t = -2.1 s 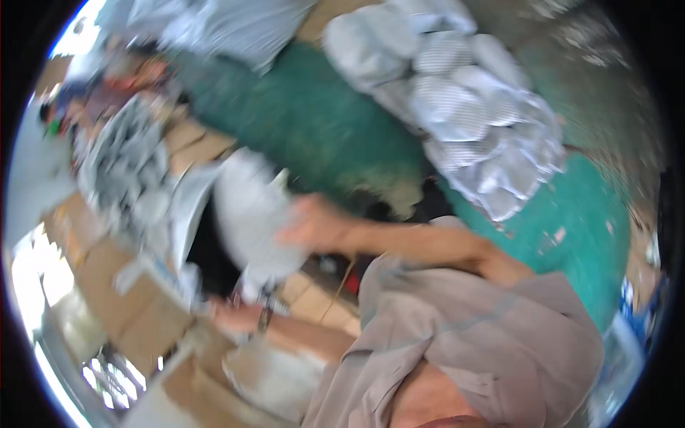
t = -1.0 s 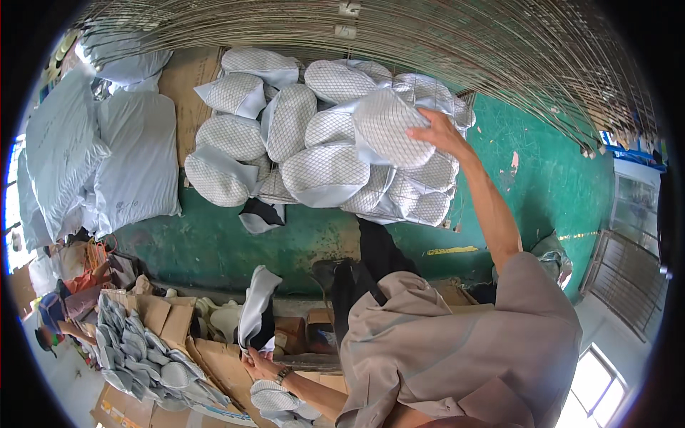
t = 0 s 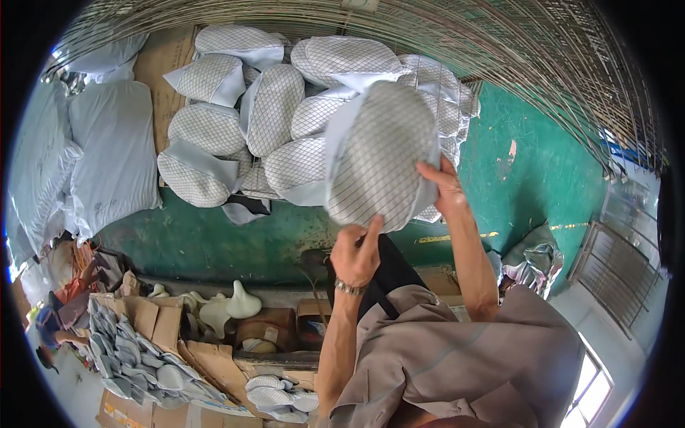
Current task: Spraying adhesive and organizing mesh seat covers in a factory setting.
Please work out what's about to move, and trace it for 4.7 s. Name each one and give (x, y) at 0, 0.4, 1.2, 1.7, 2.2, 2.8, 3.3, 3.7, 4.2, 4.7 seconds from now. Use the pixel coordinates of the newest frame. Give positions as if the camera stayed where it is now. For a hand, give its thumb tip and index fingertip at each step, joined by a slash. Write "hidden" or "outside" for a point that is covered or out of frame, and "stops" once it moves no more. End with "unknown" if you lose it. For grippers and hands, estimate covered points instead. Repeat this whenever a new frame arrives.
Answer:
white quilted mesh seat cover: (382, 155) (385, 141) stops
white quilted seat cover with black underside: (246, 209) (246, 209) (246, 209) (268, 232) (289, 346) (292, 386) (351, 379) (464, 319) (537, 214) (553, 134)
bunch of white quilted seat covers: (278, 395) (278, 395) (278, 395) (278, 395) (278, 395) (279, 400) (269, 414) (258, 363) (312, 318) (330, 302)
left hand: (370, 234)/(378, 218) (360, 234)/(348, 212) (288, 207)/(280, 203) (271, 237)/(265, 235) (284, 350)/(278, 349) (241, 336)/(257, 335) (252, 344)/(254, 352) (275, 397)/(268, 395) (296, 367)/(291, 348) (315, 354)/(306, 329)
right hand: (421, 164)/(418, 148) (399, 152)/(418, 144) (352, 243)/(348, 230) (339, 241)/(338, 222) (294, 310)/(292, 294) (300, 360)/(303, 350) (353, 334)/(351, 318) (471, 256)/(460, 243) (518, 165)/(506, 157) (462, 159)/(448, 155)

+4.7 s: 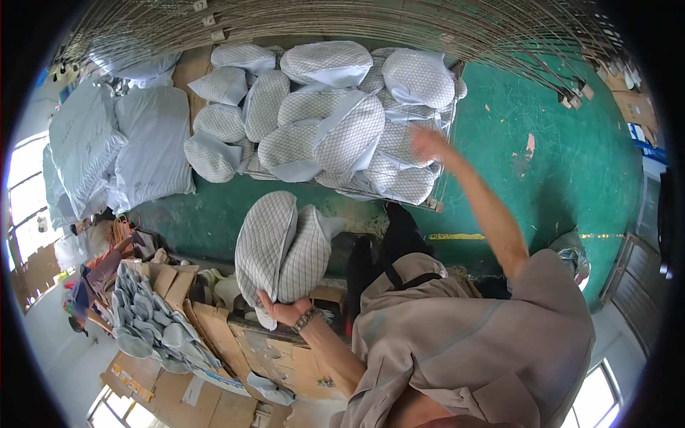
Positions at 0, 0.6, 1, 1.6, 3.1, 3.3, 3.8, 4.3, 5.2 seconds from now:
bunch of white quilted seat covers: (284, 255) (352, 173) (406, 131) (409, 126) hidden hidden hidden (409, 129) (409, 129)
white quilted seat cover with black underside: (273, 391) (273, 391) (273, 391) (273, 391) (273, 391) (275, 394) (235, 412) (238, 265) (373, 70)
left hand: (257, 291)/(261, 274) (339, 228)/(325, 218) (455, 225)/(448, 212) (389, 161)/(371, 152) (286, 375)/(282, 379) (291, 383)/(287, 386) (255, 413)/(251, 416) (271, 310)/(241, 296) (291, 289)/(284, 281)
right hand: (417, 135)/(409, 135) (400, 160)/(402, 149) (454, 138)/(475, 123) (436, 131)/(437, 112) (359, 230)/(360, 220) (356, 231)/(359, 221) (278, 305)/(276, 297) (255, 282)/(258, 267) (379, 98)/(377, 106)

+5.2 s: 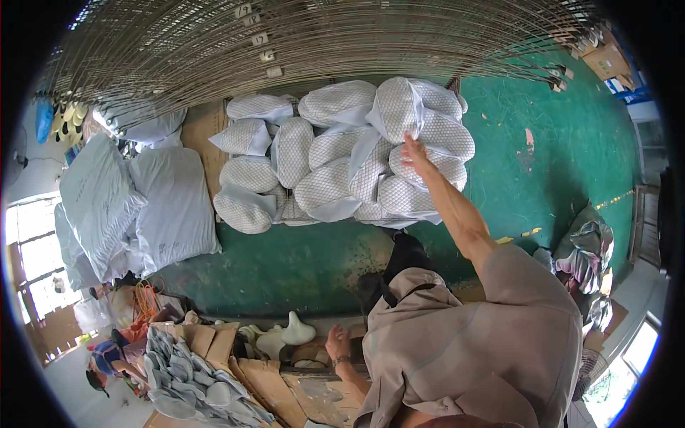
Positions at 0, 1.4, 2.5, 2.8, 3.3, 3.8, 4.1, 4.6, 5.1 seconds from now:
left hand: (346, 331)/(337, 325) (340, 351)/(333, 347) (348, 377)/(345, 378) (343, 371)/(342, 373) (320, 385)/(320, 385) (325, 403)/(327, 398) (339, 404)/(333, 395) (336, 406)/(331, 397) (336, 410)/(332, 403)
right hand: (404, 134)/(402, 143) (386, 243)/(378, 225) (323, 263)/(322, 254) (286, 283)/(288, 280) (287, 293)/(289, 290) (263, 328)/(264, 323) (276, 372)/(276, 366) (290, 426)/(291, 415) (297, 418)/(299, 415)

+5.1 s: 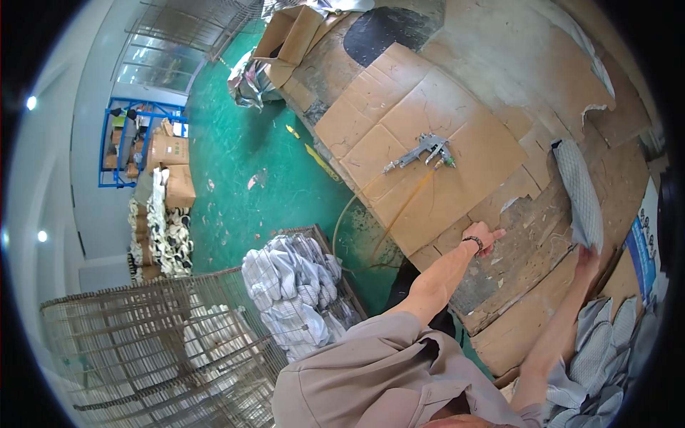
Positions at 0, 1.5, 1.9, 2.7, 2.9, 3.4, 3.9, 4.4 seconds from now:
grey-white quilted mesh seat cover: (579, 196) (422, 343) (390, 321) (366, 300) (457, 303) (448, 210) stops
left hand: (504, 229)/(489, 248) (438, 305)/(446, 313) (419, 324)/(422, 320) (350, 295)/(373, 292) (325, 267)/(338, 268) (248, 180)/(250, 183) (240, 163)/(244, 165) (244, 150)/(249, 151)
right hand: (594, 243)/(592, 239) (372, 378)/(387, 377) (333, 345)/(342, 336) (305, 341)/(319, 337) (353, 345)/(384, 316) (298, 231)/(303, 234) (271, 145)/(279, 147) (276, 118)/(288, 116)

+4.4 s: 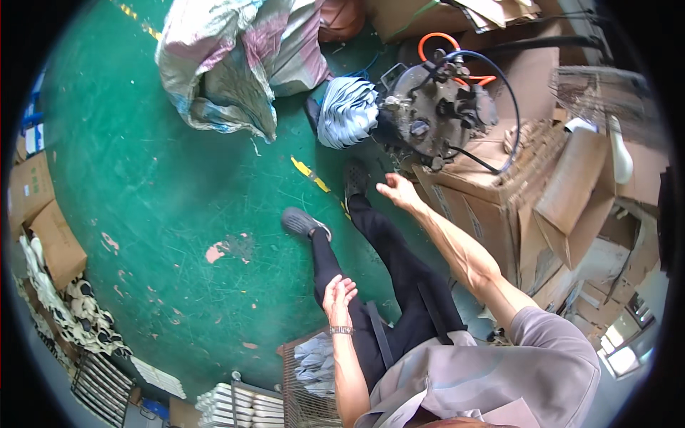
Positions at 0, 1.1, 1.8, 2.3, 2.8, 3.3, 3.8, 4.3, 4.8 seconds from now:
thick stack of nested seat covers: (347, 111) (331, 158) (384, 292) (462, 358) (520, 354) (538, 365) (537, 304) (544, 307) (528, 293)
left hand: (339, 283)/(339, 276) (347, 273)/(348, 268) (315, 286)/(358, 268) (459, 368)/(479, 336) (518, 380)/(529, 344) (541, 384)/(554, 353) (535, 312)/(543, 288) (515, 328)/(534, 311) (512, 307)/(524, 288)
right hand: (378, 187)/(388, 176) (340, 169)/(350, 161) (407, 354)/(404, 323) (478, 414)/(512, 369) (521, 374)/(529, 350) (532, 383)/(533, 359) (535, 318)/(530, 308) (546, 310)/(558, 309) (530, 288)/(544, 287)

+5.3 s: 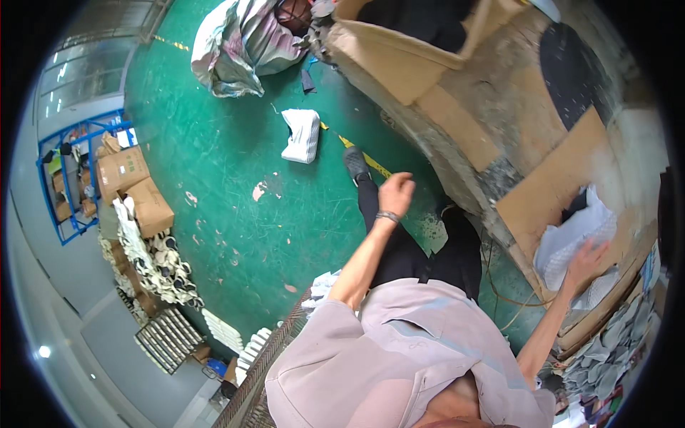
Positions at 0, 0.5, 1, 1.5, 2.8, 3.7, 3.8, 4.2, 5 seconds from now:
thick stack of nested seat covers: (575, 241) (575, 241) (575, 241) (575, 241) (575, 241) (575, 241) (575, 241) (570, 219) (573, 220)
thin stack of nested seat covers: (301, 135) (301, 135) (298, 136) (310, 148) (590, 369) (575, 296) stops
left hand: (411, 182)/(409, 175) (309, 143)/(289, 139) (306, 139)/(296, 135) (302, 158)/(302, 153) (588, 333)/(611, 317) (564, 236)/(583, 220) (563, 237)/(582, 219) (554, 231)/(568, 206) (546, 244)/(536, 217)
right hand: (591, 240)/(606, 238) (423, 134)/(453, 112) (422, 122)/(443, 103) (399, 135)/(433, 107) (569, 390)/(576, 383) (579, 285)/(583, 286) (577, 281)/(581, 282) (572, 242)/(572, 234) (598, 211)/(593, 194)

